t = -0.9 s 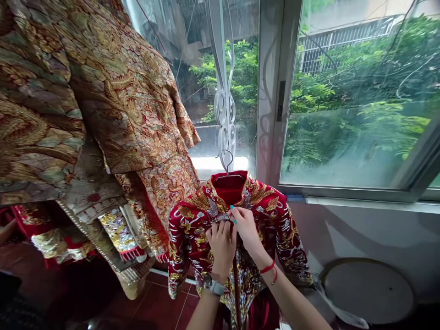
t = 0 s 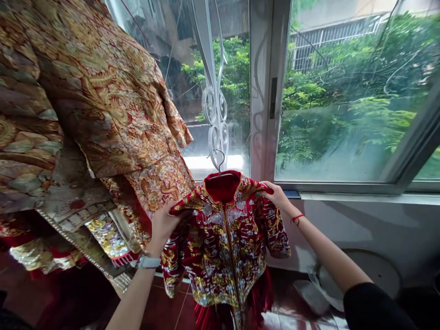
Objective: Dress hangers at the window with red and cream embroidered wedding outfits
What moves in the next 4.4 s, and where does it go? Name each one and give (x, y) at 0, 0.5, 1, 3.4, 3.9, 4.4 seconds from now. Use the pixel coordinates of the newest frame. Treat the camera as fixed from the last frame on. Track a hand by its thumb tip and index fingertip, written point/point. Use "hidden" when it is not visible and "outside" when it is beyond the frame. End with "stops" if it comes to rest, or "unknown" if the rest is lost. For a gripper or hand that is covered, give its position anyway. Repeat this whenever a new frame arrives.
wooden hanger with black arms: hidden hidden hidden hidden outside (238, 297)
left hand: (188, 210)/(182, 204) (180, 228)/(166, 224) (221, 249)/(223, 232) unknown
right hand: (261, 193)/(258, 186) (267, 201)/(272, 192) (242, 229)/(237, 215) unknown

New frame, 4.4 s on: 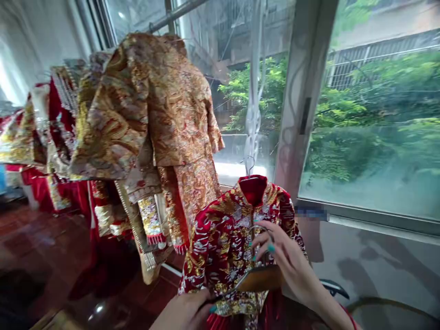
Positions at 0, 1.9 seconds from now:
wooden hanger with black arms: (260, 279) (254, 188)
left hand: (208, 314)/(213, 312) (228, 208)/(229, 203)
right hand: (270, 248)/(255, 230) (278, 190)/(275, 197)

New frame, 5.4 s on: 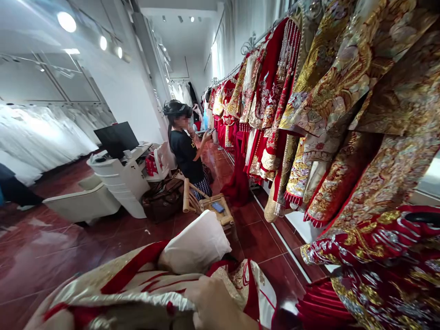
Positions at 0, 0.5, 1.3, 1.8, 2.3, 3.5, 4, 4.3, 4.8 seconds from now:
wooden hanger with black arms: (423, 220) (423, 220) (423, 220) (423, 220) (423, 220) outside outside outside outside
cream skirt with red trim: (158, 293) outside hidden hidden outside outside outside outside outside
right hand: (199, 317)/(192, 312) outside unknown

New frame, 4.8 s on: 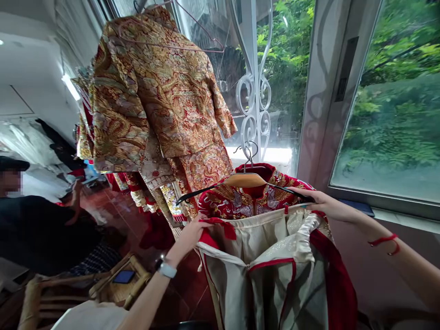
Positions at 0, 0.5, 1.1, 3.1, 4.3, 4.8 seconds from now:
cream skirt with red trim: (268, 270) (280, 269) (278, 284) (249, 266) (258, 256) (261, 254)
left hand: (202, 228)/(210, 230) (209, 257)/(219, 241) (224, 286)/(237, 267) (185, 194)/(184, 195) (197, 178)/(200, 167) (230, 195)/(238, 180)
right hand: (302, 207)/(286, 189) (297, 207)/(283, 189) (300, 210)/(284, 190) (301, 207)/(286, 191) (318, 203)/(298, 187) (315, 210)/(296, 193)

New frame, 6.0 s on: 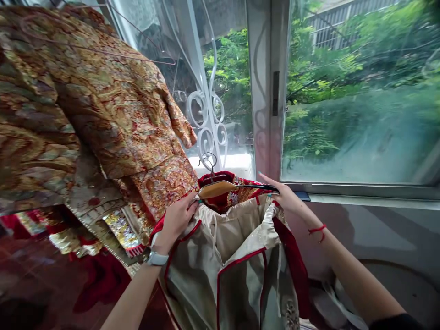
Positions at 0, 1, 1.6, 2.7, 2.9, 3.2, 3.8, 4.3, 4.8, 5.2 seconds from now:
cream skirt with red trim: (230, 270) (241, 258) (228, 259) (228, 263) (226, 264) (227, 266) (227, 264) (209, 270) (218, 260) (223, 256)
left hand: (195, 202)/(198, 194) (200, 201)/(202, 201) (199, 201)/(198, 203) (162, 223)/(165, 222) (162, 219)/(165, 217) (185, 210)/(187, 204) (153, 225)/(163, 224) (150, 233)/(147, 227) (177, 239)/(144, 234) (210, 250)/(193, 232)
right hand: (275, 197)/(260, 177) (274, 165)/(264, 170) (250, 181)/(244, 165) (255, 188)/(251, 191) (253, 189)/(254, 195) (254, 189)/(255, 194) (253, 189)/(251, 190) (251, 190)/(252, 195) (252, 190)/(248, 185) (253, 185)/(249, 184)

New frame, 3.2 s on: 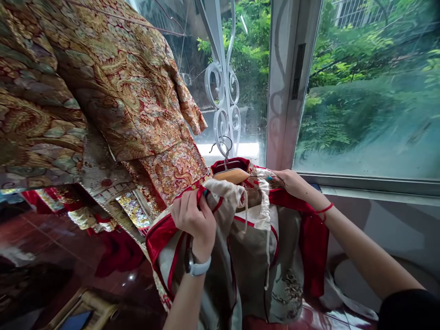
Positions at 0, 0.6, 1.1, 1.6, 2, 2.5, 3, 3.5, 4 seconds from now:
cream skirt with red trim: (241, 252) (239, 249) (221, 255) (230, 246) (235, 242) (232, 242) (236, 246) (237, 245) (234, 247)
left hand: (199, 196)/(199, 190) (164, 209)/(174, 209) (162, 217)/(158, 211) (189, 223)/(156, 217) (220, 235)/(204, 217) (228, 252)/(219, 248) (232, 254)/(232, 255) (239, 273)/(240, 271) (240, 279)/(232, 270)
right hand: (269, 178)/(268, 183) (266, 177)/(263, 178) (265, 178)/(265, 183) (265, 178)/(260, 173) (267, 173)/(262, 172) (271, 180)/(265, 170) (240, 233)/(231, 227) (245, 262)/(245, 263) (245, 268)/(243, 271)

